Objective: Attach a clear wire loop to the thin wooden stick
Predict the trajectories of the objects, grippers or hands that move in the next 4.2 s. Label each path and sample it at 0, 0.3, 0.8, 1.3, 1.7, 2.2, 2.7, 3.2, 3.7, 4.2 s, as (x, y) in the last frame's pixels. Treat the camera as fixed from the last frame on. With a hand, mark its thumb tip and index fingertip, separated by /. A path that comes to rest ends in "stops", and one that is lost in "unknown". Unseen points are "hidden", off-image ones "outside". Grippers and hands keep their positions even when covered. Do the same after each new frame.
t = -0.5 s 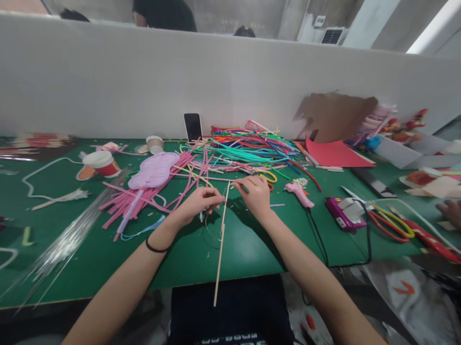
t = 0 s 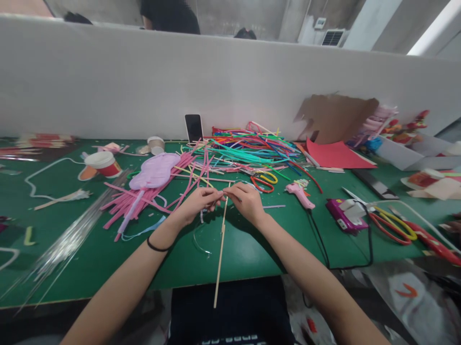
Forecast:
clear wire loop: (197, 240) (197, 237) (196, 237) (198, 243) (202, 246) (205, 243) (209, 228) (210, 230) (231, 223) (240, 213)
left hand: (225, 194)/(224, 202) (223, 190)/(222, 197) (222, 191)/(224, 196) (216, 187)/(220, 194) (220, 190)/(215, 199) (207, 181)/(205, 188) (199, 172)/(209, 179) (208, 177)/(216, 170) (209, 180)/(211, 180) (202, 185)/(204, 182)
right hand: (225, 193)/(222, 193) (229, 187)/(229, 188) (227, 190)/(226, 191) (231, 187)/(229, 187) (224, 191)/(221, 193) (232, 184)/(232, 178) (204, 211)/(208, 211) (201, 216)/(204, 217) (224, 195)/(224, 199) (250, 198)/(251, 202)

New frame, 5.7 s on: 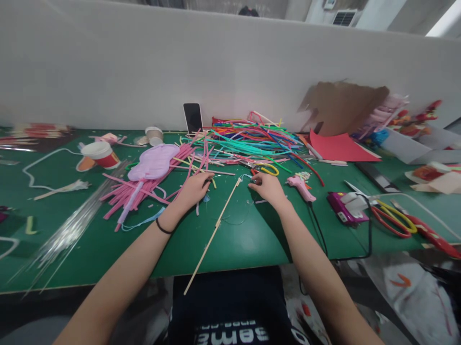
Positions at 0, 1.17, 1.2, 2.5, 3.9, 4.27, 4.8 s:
clear wire loop: (235, 222) (250, 232) (245, 237) (233, 228) stops
right hand: (250, 185)/(252, 181) (263, 193)/(265, 196) (261, 194)/(263, 197) (255, 176)/(253, 173) (248, 181)/(247, 182) stops

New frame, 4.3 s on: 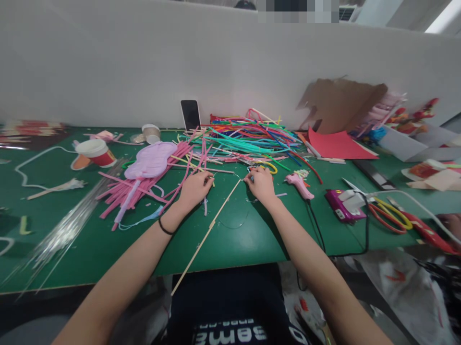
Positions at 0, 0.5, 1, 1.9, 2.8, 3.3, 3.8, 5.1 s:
left hand: (212, 179)/(214, 178) (213, 181)/(214, 179) (209, 179)/(211, 178) (207, 180)/(210, 177) (208, 181)/(211, 179) (209, 182)/(211, 180) (210, 180)/(210, 178) (223, 206)/(220, 209)
right hand: (246, 179)/(246, 180) (246, 180)/(247, 182) (246, 179)/(247, 182) (244, 179)/(244, 182) (243, 179)/(244, 181) (244, 179)/(245, 183) (246, 177)/(247, 180) (252, 176)/(252, 172)

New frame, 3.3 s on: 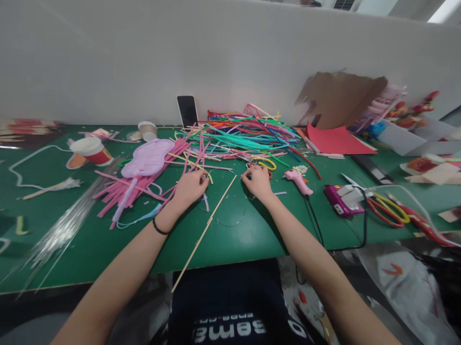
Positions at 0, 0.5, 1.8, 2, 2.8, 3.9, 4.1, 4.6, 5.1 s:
thin wooden stick: (205, 232) (205, 232) (205, 232) (205, 232) (205, 232) (211, 218) (213, 221) (209, 228) (209, 228)
clear wire loop: (230, 224) (230, 224) (230, 224) (236, 211) (223, 212) (241, 215) stops
left hand: (207, 179)/(210, 177) (208, 177)/(208, 175) (222, 203)/(218, 206) (212, 177)/(210, 182) (191, 211)/(183, 215) (216, 206)/(210, 213) (220, 211)/(211, 218) (210, 182)/(206, 178) (201, 172)/(201, 173)
right hand: (243, 175)/(243, 180) (244, 173)/(245, 176) (250, 172)/(250, 169) (225, 194)/(227, 194) (230, 211)/(230, 213) (248, 179)/(250, 176) (252, 177)/(253, 175) (255, 174)/(255, 174) (256, 175)/(257, 175)

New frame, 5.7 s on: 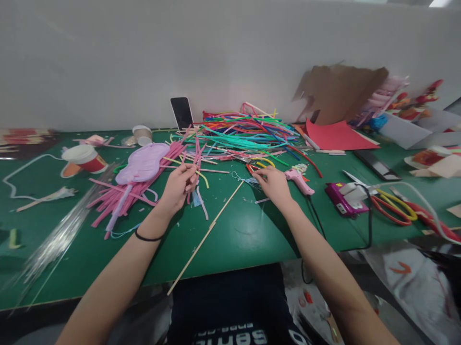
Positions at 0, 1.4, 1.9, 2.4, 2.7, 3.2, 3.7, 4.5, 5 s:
thin wooden stick: (207, 235) (207, 235) (203, 239) (198, 247) (197, 250) (196, 251) (196, 253) (196, 252) (197, 249)
clear wire loop: (234, 228) (234, 228) (237, 234) (240, 247) (238, 248) (244, 263) (237, 256) (224, 248) (226, 243)
light blue tassel with cord loop: (251, 180) (247, 176) (239, 175) (239, 175) hidden hidden hidden hidden hidden
left hand: (199, 170)/(198, 171) (209, 176)/(213, 179) (206, 176)/(208, 185) (212, 189)/(208, 191) (207, 185)/(204, 189) (207, 185)/(205, 188) (206, 186)/(206, 189) (201, 173)/(201, 177) (214, 185)/(213, 183)
right hand: (254, 175)/(253, 176) (249, 183)/(246, 183) (244, 184)/(242, 185) (239, 187)/(240, 188) (239, 187)/(236, 183) (234, 189)/(233, 191) (237, 192)/(240, 192) (240, 188)/(239, 188) (240, 184)/(240, 187)

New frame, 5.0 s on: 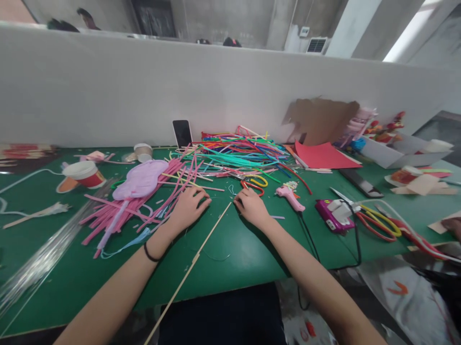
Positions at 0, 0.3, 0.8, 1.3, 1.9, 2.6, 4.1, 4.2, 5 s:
thin wooden stick: (191, 268) (191, 268) (193, 265) (207, 250) (203, 249) (204, 247) (204, 257) stops
clear wire loop: (220, 259) (224, 261) (221, 263) (226, 266) (219, 265) (218, 264) (221, 262) (221, 263) (232, 250)
left hand: (210, 201)/(210, 199) (208, 202)/(208, 203) (208, 201)/(207, 201) (219, 219)/(215, 212) (205, 202)/(205, 203) (202, 200)/(204, 202) (207, 198)/(208, 199) (207, 197)/(208, 198) (210, 196)/(213, 197)
right hand: (236, 201)/(235, 203) (235, 199)/(234, 202) (231, 204)/(228, 203) (227, 204)/(223, 203) (221, 202)/(217, 201) (222, 202)/(219, 201) (226, 201)/(225, 202) (227, 201)/(225, 202) (281, 194)/(291, 191)

